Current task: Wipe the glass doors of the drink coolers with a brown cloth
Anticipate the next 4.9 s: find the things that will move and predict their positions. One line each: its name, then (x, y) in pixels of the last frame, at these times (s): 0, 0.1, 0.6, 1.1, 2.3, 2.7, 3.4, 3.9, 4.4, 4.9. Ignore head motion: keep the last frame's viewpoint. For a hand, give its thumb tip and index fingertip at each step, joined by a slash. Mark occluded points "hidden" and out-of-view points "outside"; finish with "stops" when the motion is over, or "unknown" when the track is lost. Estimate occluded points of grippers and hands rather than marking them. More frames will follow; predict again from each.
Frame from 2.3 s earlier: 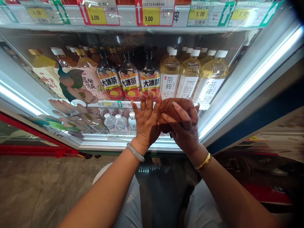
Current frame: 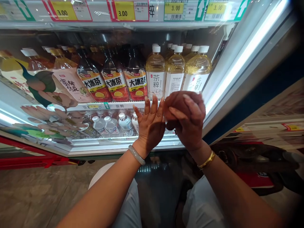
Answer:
brown cloth: (181, 108) (177, 111) (182, 112) (188, 114) (213, 108) (203, 110) (179, 113) (173, 109) (159, 110) (143, 113)
left hand: (161, 118)/(161, 99) (163, 118)/(161, 99) (166, 121)/(168, 104) (173, 122)/(175, 106) (178, 120)/(177, 105) (172, 121)/(169, 103) (163, 120)/(158, 102) (152, 121)/(145, 104) (142, 123)/(133, 107) (134, 124)/(122, 107)
right hand: (175, 116)/(171, 109) (173, 118)/(168, 113) (177, 119)/(174, 114) (184, 119)/(180, 115) (200, 117)/(202, 109) (192, 118)/(191, 114) (174, 120)/(171, 116) (165, 118)/(162, 113) (154, 118)/(149, 113) (139, 122)/(133, 117)

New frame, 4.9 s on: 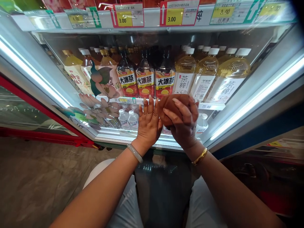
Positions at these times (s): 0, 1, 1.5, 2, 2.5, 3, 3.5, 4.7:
brown cloth: (174, 110) (169, 105) (157, 71) (165, 59) (191, 53) (209, 55) (229, 52) (286, 53)
left hand: (160, 119)/(157, 102) (152, 106)/(150, 87) (139, 70)/(126, 25) (150, 71)/(145, 23) (171, 65)/(172, 9) (186, 64)/(199, 0) (200, 64)/outside (219, 71)/(262, 6)
right hand: (168, 118)/(165, 112) (166, 112)/(161, 107) (160, 83)/(148, 67) (170, 73)/(160, 49) (187, 71)/(184, 44) (204, 72)/(203, 47) (221, 69)/(225, 41) (260, 69)/(289, 34)

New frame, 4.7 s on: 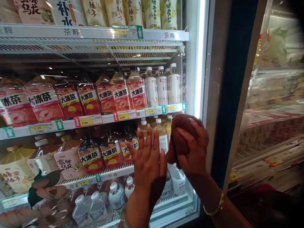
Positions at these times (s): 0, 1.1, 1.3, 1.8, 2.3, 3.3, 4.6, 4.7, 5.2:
brown cloth: (184, 137) (179, 140) (181, 139) (176, 140) (175, 140) (165, 143) (177, 134) stops
left hand: (158, 150)/(156, 131) (160, 149)/(156, 131) (160, 149)/(156, 131) (154, 149)/(149, 130) (153, 148)/(147, 129) (151, 149)/(147, 130) (143, 149)/(136, 128) (143, 149)/(135, 128) (140, 149)/(133, 128)
right hand: (180, 143)/(178, 132) (175, 147)/(174, 137) (178, 146)/(174, 137) (175, 147)/(170, 138) (173, 147)/(170, 138) (165, 152)/(161, 142) (171, 144)/(168, 132) (174, 142)/(170, 130) (172, 142)/(169, 129)

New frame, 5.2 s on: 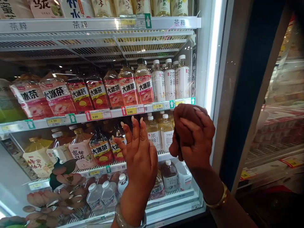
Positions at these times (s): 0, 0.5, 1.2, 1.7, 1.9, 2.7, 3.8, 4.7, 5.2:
brown cloth: (188, 127) (178, 129) (182, 128) (198, 121) (185, 125) (164, 133) (157, 131) (145, 136) (149, 132)
left hand: (148, 142)/(142, 121) (146, 142)/(140, 120) (146, 143)/(138, 121) (145, 142)/(140, 120) (147, 142)/(141, 120) (142, 141)/(135, 119) (132, 139)/(124, 118) (132, 141)/(122, 119) (130, 141)/(120, 119)
right hand: (181, 136)/(179, 123) (173, 139)/(170, 127) (177, 136)/(174, 122) (194, 129)/(193, 113) (181, 136)/(177, 120) (165, 143)/(157, 132) (158, 142)/(152, 129) (150, 145)/(139, 134) (149, 142)/(141, 131)

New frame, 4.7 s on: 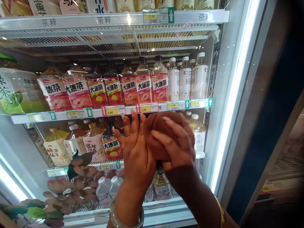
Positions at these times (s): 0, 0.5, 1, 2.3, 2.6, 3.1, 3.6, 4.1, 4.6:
brown cloth: (163, 135) (168, 131) (172, 130) (146, 140) (172, 130) (177, 128) (167, 132) (152, 135) (147, 137)
left hand: (148, 138)/(143, 115) (147, 139)/(140, 115) (141, 139)/(132, 116) (134, 140)/(125, 116) (135, 139)/(125, 115) (133, 139)/(122, 115) stops
right hand: (168, 145)/(158, 133) (167, 142)/(160, 130) (168, 141)/(162, 127) (149, 150)/(137, 140) (167, 143)/(162, 127) (170, 141)/(165, 127) (164, 143)/(157, 130) (155, 147)/(146, 136) (153, 148)/(141, 138)

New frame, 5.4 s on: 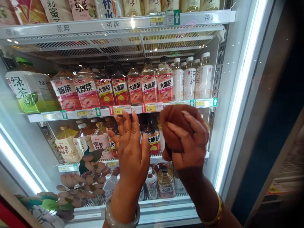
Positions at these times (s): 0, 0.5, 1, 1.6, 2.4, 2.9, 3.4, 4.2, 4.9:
brown cloth: (178, 128) (180, 128) (197, 125) (191, 131) (208, 126) (205, 125) (221, 120) (223, 90) (217, 94)
left hand: (143, 136)/(135, 113) (151, 137)/(143, 114) (161, 136)/(157, 115) (167, 136)/(163, 114) (177, 138)/(176, 116) (176, 138)/(177, 116) (187, 124)/(196, 96) (203, 105)/(209, 75) (195, 97)/(198, 66)
right hand: (174, 140)/(170, 127) (176, 140)/(172, 128) (189, 136)/(187, 123) (185, 141)/(184, 129) (202, 139)/(199, 126) (199, 136)/(197, 125) (214, 129)/(213, 116) (221, 107)/(218, 92) (218, 104)/(213, 88)

